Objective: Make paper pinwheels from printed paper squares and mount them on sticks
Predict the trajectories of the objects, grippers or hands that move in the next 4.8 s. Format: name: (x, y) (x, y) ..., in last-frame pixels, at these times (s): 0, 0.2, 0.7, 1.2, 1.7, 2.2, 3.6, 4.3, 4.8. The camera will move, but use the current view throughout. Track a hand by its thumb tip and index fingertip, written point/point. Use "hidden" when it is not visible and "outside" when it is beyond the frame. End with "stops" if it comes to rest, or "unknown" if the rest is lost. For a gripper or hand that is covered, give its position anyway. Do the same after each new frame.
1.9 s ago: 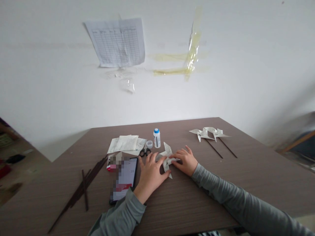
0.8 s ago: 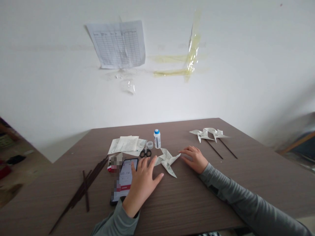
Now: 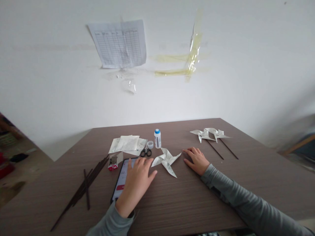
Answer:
small red pin box: (113, 163) (115, 162) (118, 160) (122, 157) stops
left hand: (150, 169)/(153, 160) (130, 156)/(132, 156) (112, 162)/(117, 168) (121, 154)/(125, 160) (123, 150)/(126, 154) (115, 154)/(120, 158) (120, 154)/(123, 158) (118, 155)/(122, 160) (120, 153)/(123, 158)

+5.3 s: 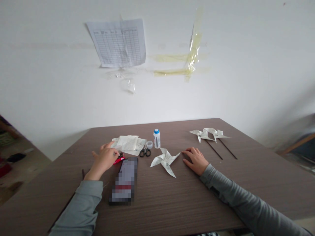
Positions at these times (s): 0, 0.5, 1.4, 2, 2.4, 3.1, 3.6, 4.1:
left hand: (115, 153)/(119, 158) (115, 152)/(119, 156) (149, 154)/(151, 156) (159, 157)/(162, 159) (159, 158)/(161, 159) (159, 157)/(162, 158) (158, 158)/(158, 160) (159, 156)/(160, 156)
right hand: (184, 159)/(180, 153) (184, 159)/(180, 153) (166, 153)/(164, 153) (161, 160)/(163, 161) (161, 157)/(163, 159) (163, 157)/(165, 159) (167, 157)/(169, 158) (166, 159)/(168, 159)

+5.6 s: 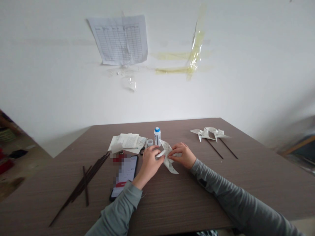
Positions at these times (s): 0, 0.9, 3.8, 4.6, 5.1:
right hand: (166, 157)/(167, 157) (167, 157)/(170, 151) unknown

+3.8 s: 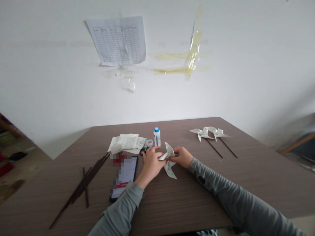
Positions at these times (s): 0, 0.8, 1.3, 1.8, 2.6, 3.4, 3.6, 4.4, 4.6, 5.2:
left hand: (163, 159)/(166, 160) (163, 159)/(165, 159) (161, 157)/(163, 158) (159, 158)/(161, 159) (158, 170)/(159, 162) (114, 159)/(118, 158) (92, 165)/(96, 165) (88, 165)/(89, 171) (96, 161)/(96, 169) (141, 153)/(142, 156)

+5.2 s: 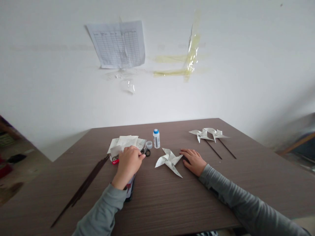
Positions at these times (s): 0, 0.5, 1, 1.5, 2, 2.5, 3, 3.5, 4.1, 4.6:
dark brown stick: hidden (152, 164) (148, 169) (150, 171) (149, 172) (150, 171) (149, 170) (149, 170) (151, 165) (152, 165)
left hand: (140, 155)/(141, 158) (151, 161)/(151, 164) (147, 166)/(150, 163) (150, 165)/(153, 163) (149, 166)/(152, 164) (149, 167)/(152, 164) (148, 167)/(151, 170) (148, 167)/(151, 168) (147, 166)/(151, 167) (150, 168)/(154, 167)
right hand: (183, 161)/(176, 155) (183, 161)/(177, 154) (184, 153)/(177, 150) (170, 156)/(169, 155) (168, 160)/(168, 157) (168, 158)/(168, 152) (169, 161)/(170, 161) (172, 159)/(169, 157) (175, 158)/(170, 157) (174, 158)/(172, 158)

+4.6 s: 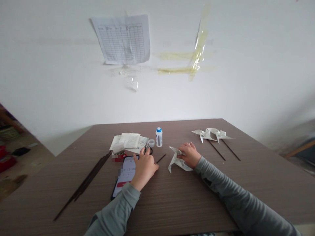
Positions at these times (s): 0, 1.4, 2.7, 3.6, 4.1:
white paper pinwheel: (178, 159) (177, 160) (174, 153) stops
dark brown stick: (156, 163) (156, 156) (161, 155) stops
left hand: (153, 166)/(157, 165) (154, 156)/(159, 157) (157, 155)/(163, 156) stops
right hand: (178, 157)/(176, 157) (177, 157)/(176, 158) (182, 148)/(176, 149) (181, 147)/(176, 149) (179, 147)/(174, 147)

